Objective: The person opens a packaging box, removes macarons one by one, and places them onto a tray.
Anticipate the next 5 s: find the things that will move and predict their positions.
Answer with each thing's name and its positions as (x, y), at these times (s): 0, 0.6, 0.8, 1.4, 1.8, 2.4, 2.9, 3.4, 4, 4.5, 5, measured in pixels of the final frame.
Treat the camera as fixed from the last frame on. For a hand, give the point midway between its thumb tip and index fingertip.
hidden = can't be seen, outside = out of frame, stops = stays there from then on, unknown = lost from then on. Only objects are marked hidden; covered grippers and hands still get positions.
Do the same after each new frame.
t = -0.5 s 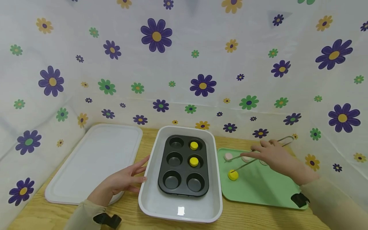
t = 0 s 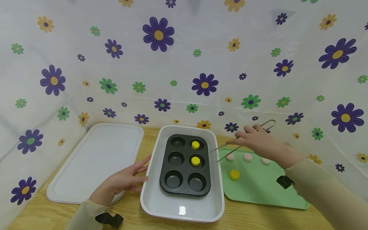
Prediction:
metal tongs: (244, 140) (223, 140) (221, 140) (218, 141) (219, 142) (228, 136) (258, 137) (285, 144) (300, 157) (295, 164) (291, 168)
yellow macaron: (195, 161) (195, 161) (195, 161) (195, 161) (196, 162) (200, 156) (222, 153) (245, 154) (258, 163) (256, 170) (254, 174)
right hand: (237, 143) (217, 145) (215, 145) (211, 145) (212, 146) (221, 143) (247, 141) (272, 146) (287, 156) (284, 163) (280, 166)

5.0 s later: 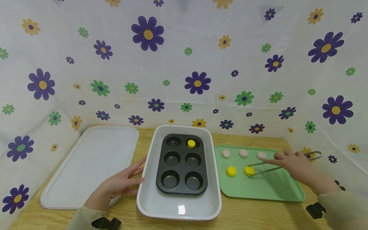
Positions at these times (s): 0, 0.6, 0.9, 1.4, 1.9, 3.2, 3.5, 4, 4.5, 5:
metal tongs: (285, 163) (280, 153) (263, 141) (236, 130) (222, 128) (214, 130) (216, 129) (228, 130) (254, 136) (285, 147)
yellow macaron: (191, 144) (191, 144) (191, 144) (191, 144) (191, 144) (191, 144) (192, 143) (200, 144) (220, 148) (245, 154)
right hand: (274, 162) (270, 152) (256, 141) (231, 132) (217, 130) (207, 133) (210, 131) (221, 132) (246, 138) (272, 147)

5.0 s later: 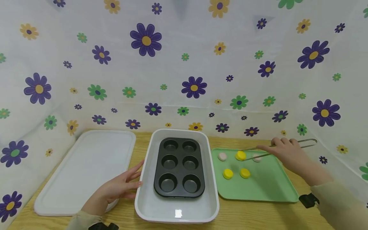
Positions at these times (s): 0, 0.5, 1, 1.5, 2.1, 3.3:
metal tongs: (279, 148) (298, 160) (300, 166) (301, 169) (305, 169) (275, 201)
yellow macaron: (240, 156) (258, 164) (261, 172) stops
right hand: (266, 148) (283, 159) (284, 165) (286, 167) (288, 165) (269, 198)

